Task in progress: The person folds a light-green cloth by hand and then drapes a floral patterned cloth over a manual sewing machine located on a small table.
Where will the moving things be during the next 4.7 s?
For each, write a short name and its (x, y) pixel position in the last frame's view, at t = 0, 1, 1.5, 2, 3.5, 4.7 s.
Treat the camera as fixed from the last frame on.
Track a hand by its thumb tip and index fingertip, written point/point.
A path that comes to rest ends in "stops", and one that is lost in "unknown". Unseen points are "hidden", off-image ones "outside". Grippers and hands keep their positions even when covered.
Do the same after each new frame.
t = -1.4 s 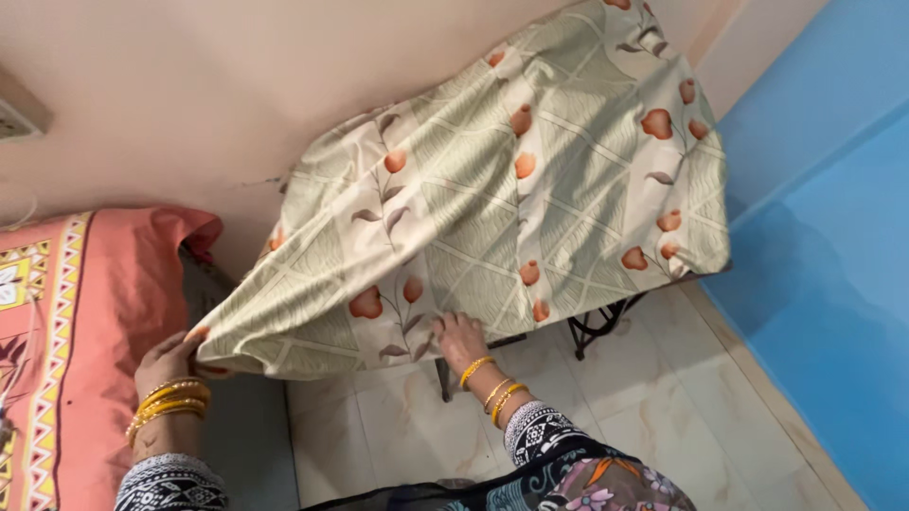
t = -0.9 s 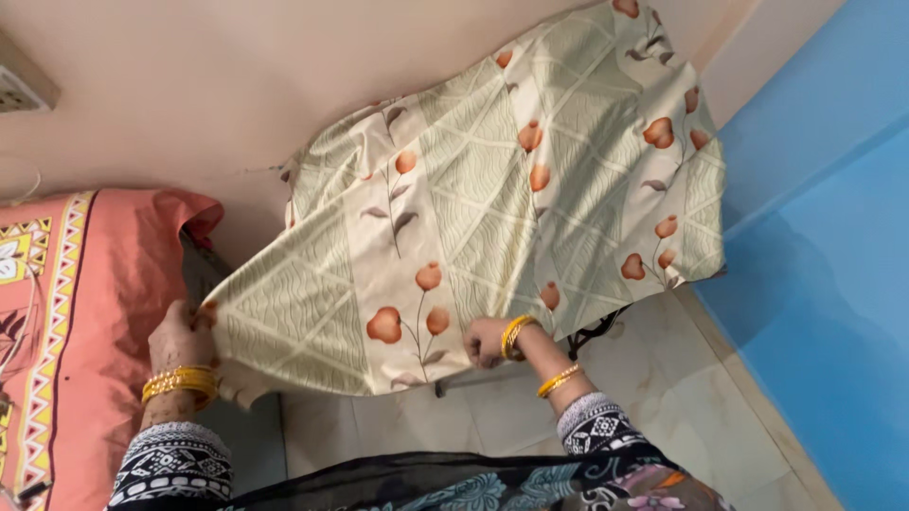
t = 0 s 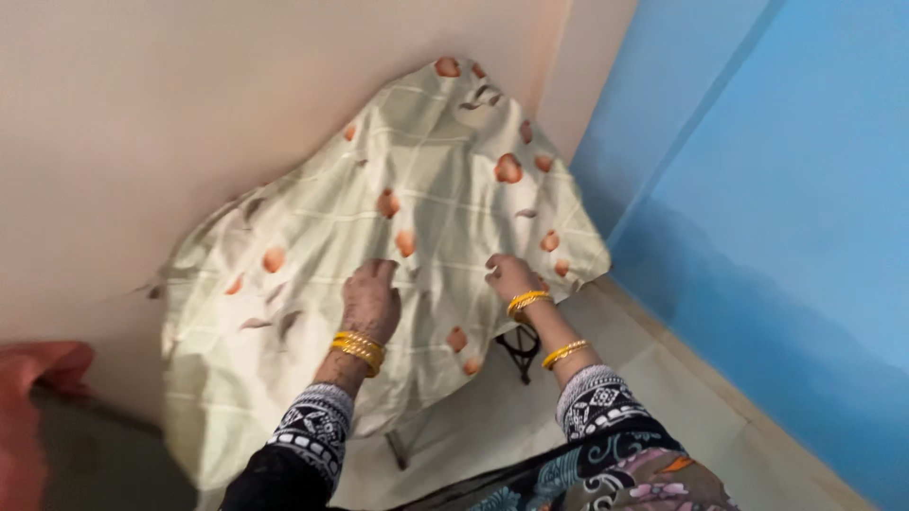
light-green floral cloth: (369, 270) (308, 269) (315, 267) (329, 278) (426, 251) (431, 260)
left hand: (391, 292)/(393, 265) (498, 276)/(485, 254) (497, 267)/(496, 247) (489, 256)/(497, 240) (181, 365)/(181, 364) (133, 357)/(133, 357)
right hand: (488, 277)/(488, 266) (524, 265)/(525, 259) (612, 218)/(608, 204) (612, 281)/(609, 253) (199, 254)/(190, 243) (181, 278)/(174, 273)

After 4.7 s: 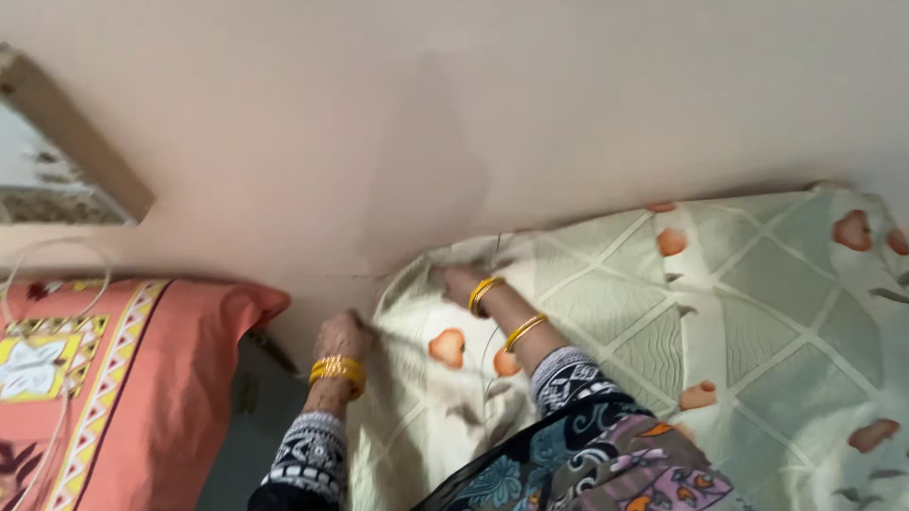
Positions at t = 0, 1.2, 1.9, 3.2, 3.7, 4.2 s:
light-green floral cloth: (653, 355) (520, 288) (520, 288) (520, 288) hidden hidden
left hand: (362, 323)/(359, 320) (828, 338)/(810, 313) outside outside outside (860, 459)/(833, 442)
right hand: (436, 270)/(429, 260) (830, 353)/(824, 322) outside outside outside (835, 503)/(832, 500)

